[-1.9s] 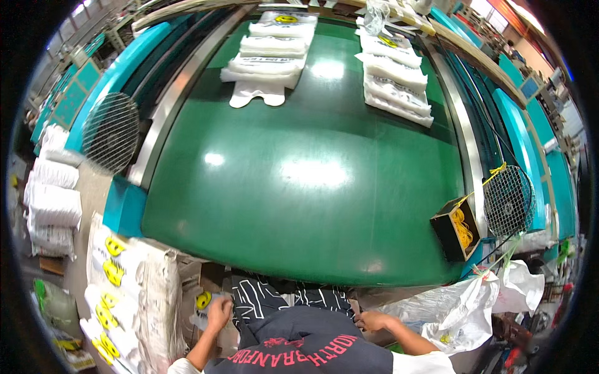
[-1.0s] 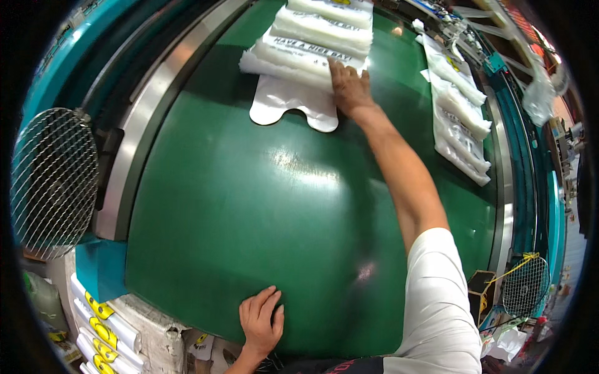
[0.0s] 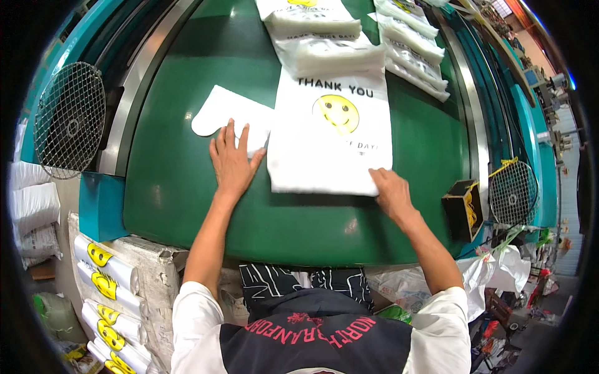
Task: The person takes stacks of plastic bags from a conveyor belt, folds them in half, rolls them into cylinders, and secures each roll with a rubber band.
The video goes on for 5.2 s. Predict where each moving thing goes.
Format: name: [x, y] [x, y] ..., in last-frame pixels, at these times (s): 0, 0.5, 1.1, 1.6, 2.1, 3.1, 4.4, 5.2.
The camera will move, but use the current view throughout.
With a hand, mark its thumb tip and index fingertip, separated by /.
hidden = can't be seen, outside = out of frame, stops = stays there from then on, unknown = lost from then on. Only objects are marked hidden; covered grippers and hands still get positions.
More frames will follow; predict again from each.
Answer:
stack of smiley plastic bags: [332, 131] [350, 154] [350, 154] [350, 154] [350, 154] [350, 154] [350, 154] [345, 135]
white plastic handle cutout: [234, 117] [269, 109] [531, 285] hidden hidden hidden hidden hidden
white woven sack with red tie: [473, 285] [473, 285] [473, 285] [473, 285] [473, 285] [460, 302] [444, 290] hidden
white woven sack with green tie: [505, 271] [505, 271] [505, 271] [505, 271] [507, 280] [475, 325] [476, 300] [476, 304]
left hand: [257, 151]/[244, 125] [281, 126]/[274, 125] [410, 261]/[444, 253] [344, 206]/[371, 183] [411, 284]/[434, 288] [423, 330]/[425, 326] [427, 316]/[437, 314] [268, 178]/[258, 144]
right hand: [379, 193]/[371, 175] [352, 234]/[375, 178] [536, 290]/[538, 285] [499, 270]/[505, 263] [492, 280]/[496, 275] [467, 300]/[473, 290] [503, 295]/[518, 282] [369, 163]/[365, 159]

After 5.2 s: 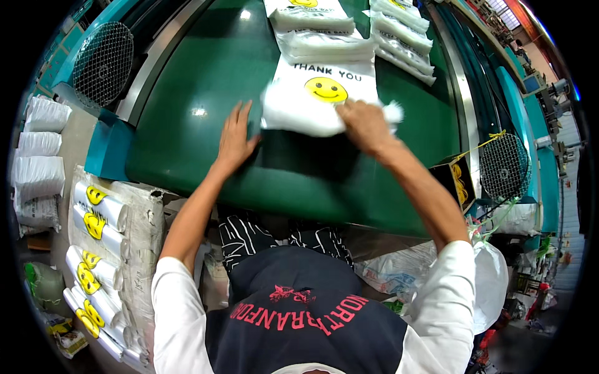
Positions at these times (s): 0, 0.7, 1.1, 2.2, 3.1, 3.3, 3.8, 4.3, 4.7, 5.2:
stack of smiley plastic bags: [326, 95] [307, 123] [306, 142] [306, 138] [319, 140] [316, 140] [324, 142] [321, 151] [320, 141] [317, 123]
white plastic handle cutout: hidden [315, 229] [307, 248] hidden hidden hidden hidden hidden hidden hidden
left hand: [257, 135]/[249, 101] [254, 134]/[244, 130] [251, 145]/[240, 138] [247, 157]/[247, 132] [305, 140]/[302, 112] [267, 193]/[262, 158] [263, 176]/[273, 155] [267, 217]/[274, 198] [297, 192]/[324, 164] [320, 160]/[327, 134]
right hand: [347, 118]/[343, 114] [308, 191]/[303, 177] [306, 259]/[301, 245] [360, 219]/[381, 194] [342, 201]/[359, 173] [342, 197]/[359, 167] [357, 190]/[372, 159] [366, 221]/[373, 201] [340, 176]/[333, 166] [348, 145]/[360, 156]

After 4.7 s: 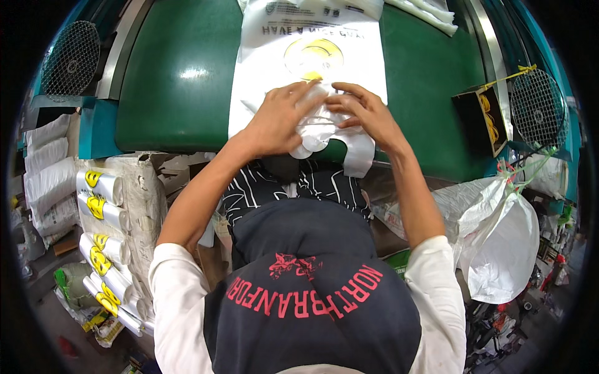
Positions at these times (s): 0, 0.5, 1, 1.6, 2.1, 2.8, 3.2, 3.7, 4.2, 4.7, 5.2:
stack of smiley plastic bags: [312, 65] [309, 46] [327, 82] [316, 96] [323, 86] [336, 103] [359, 103] [384, 101] [397, 109] [396, 104] [366, 104]
left hand: [293, 128]/[322, 92] [317, 89]/[323, 60] [336, 122]/[344, 86] [311, 132]/[321, 86] [316, 83]/[307, 70] [322, 91]/[309, 86] [314, 84]/[318, 94] [328, 78]/[333, 95] [345, 87]/[344, 105] [345, 86]/[347, 104] [319, 76]/[331, 98]
right hand: [342, 104]/[334, 94] [351, 71]/[369, 84] [379, 54]/[378, 52] [354, 135]/[352, 95] [365, 70]/[372, 73] [477, 124]/[481, 123] [508, 131]/[506, 130] [510, 173]/[510, 170] [512, 180]/[511, 176] [507, 188]/[508, 186] [510, 185]/[510, 183]

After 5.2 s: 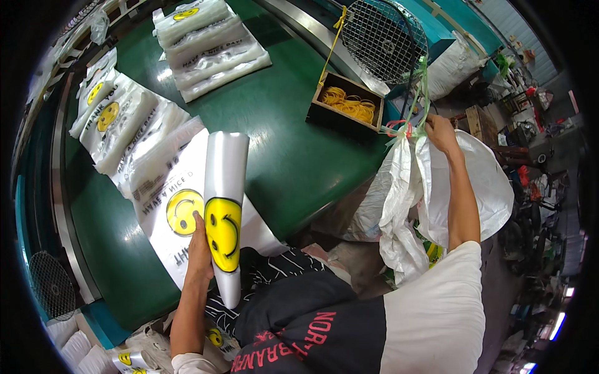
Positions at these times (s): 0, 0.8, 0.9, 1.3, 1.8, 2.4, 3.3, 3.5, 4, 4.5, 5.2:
stack of smiley plastic bags: [225, 220] [217, 239] [222, 240] [232, 214] [221, 290] [136, 366] stops
stack of smiley plastic bags: [183, 210] [183, 210] [183, 210] [183, 210] [183, 210] [183, 210] [194, 207] [196, 202] [193, 207] [202, 187] [230, 198]
yellow rubber band: hidden hidden hidden [286, 138] [211, 194] hidden hidden hidden hidden hidden hidden
left hand: [194, 213]/[219, 214] [185, 235]/[214, 229] [188, 242]/[215, 235] [209, 222]/[231, 210] [212, 289]/[207, 272] [124, 362]/[114, 371] [201, 256]/[200, 246] [209, 256]/[201, 235] [227, 259]/[215, 243] [217, 218]/[219, 198] [248, 236]/[260, 218]
right hand: [426, 122]/[425, 120] [347, 95]/[353, 95] [347, 94]/[353, 93] [294, 142]/[298, 139] [269, 165]/[247, 172] [257, 259]/[218, 246] [271, 228]/[258, 227] [230, 235]/[240, 220] [253, 242]/[231, 233] [247, 161]/[266, 157] [242, 139]/[243, 145]

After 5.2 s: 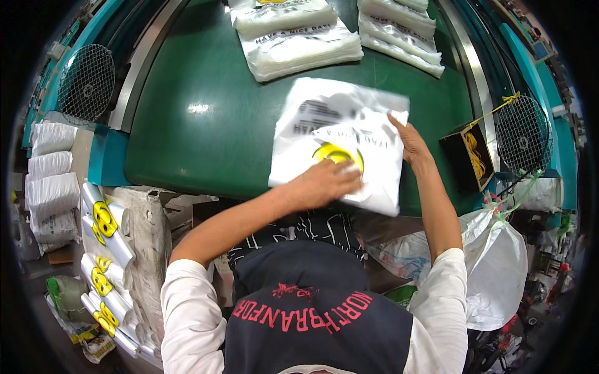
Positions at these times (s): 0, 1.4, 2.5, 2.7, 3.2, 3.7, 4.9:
stack of smiley plastic bags: [339, 145] [331, 150] [335, 143] [337, 138] [325, 163] [344, 147] [175, 112]
left hand: [336, 187]/[361, 181] [322, 170]/[319, 154] [297, 129]/[292, 114] [327, 135]/[327, 111] [326, 170]/[312, 163] [334, 142]/[340, 151] [168, 106]/[174, 116]
right hand: [390, 112]/[379, 115] [386, 165]/[377, 151] [362, 133]/[371, 133] [365, 129]/[376, 134] [473, 161]/[475, 159] [493, 153]/[493, 154] [299, 137]/[291, 106]

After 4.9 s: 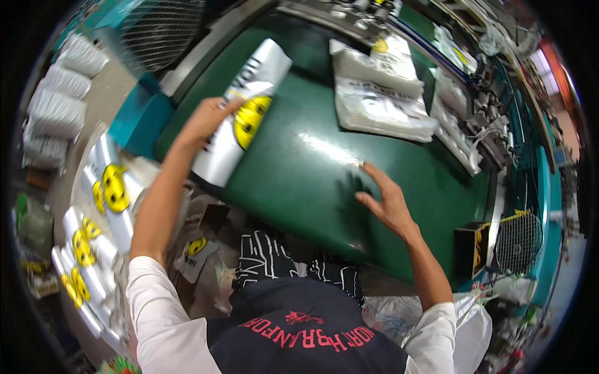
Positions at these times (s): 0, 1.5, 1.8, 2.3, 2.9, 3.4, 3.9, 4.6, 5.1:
stack of smiley plastic bags: [243, 112] [240, 82] stops
stack of smiley plastic bags: [382, 108] [355, 235] [354, 233] [353, 202] [468, 143] [371, 136] [339, 153] [333, 151] [325, 139]
stack of smiley plastic bags: [379, 65] [371, 135] [368, 125] [376, 74] hidden hidden hidden hidden hidden
white plastic handle cutout: hidden hidden hidden [368, 128] [368, 128] [368, 128] [346, 232] [333, 243] [333, 253]
left hand: [241, 103]/[239, 115] [296, 236]/[315, 225] [302, 237]/[321, 232] [302, 235]/[320, 231] [458, 133]/[466, 132] [375, 48]/[363, 43] [305, 92]/[291, 89] [297, 97]/[294, 93] [288, 91]/[281, 90]
right hand: [359, 197]/[365, 167] [362, 195]/[364, 163] [360, 173]/[358, 148] [407, 184]/[401, 154] [466, 215]/[485, 194] [467, 148]/[479, 131] [344, 251]/[371, 217] [356, 255]/[363, 236] [368, 276]/[371, 255]

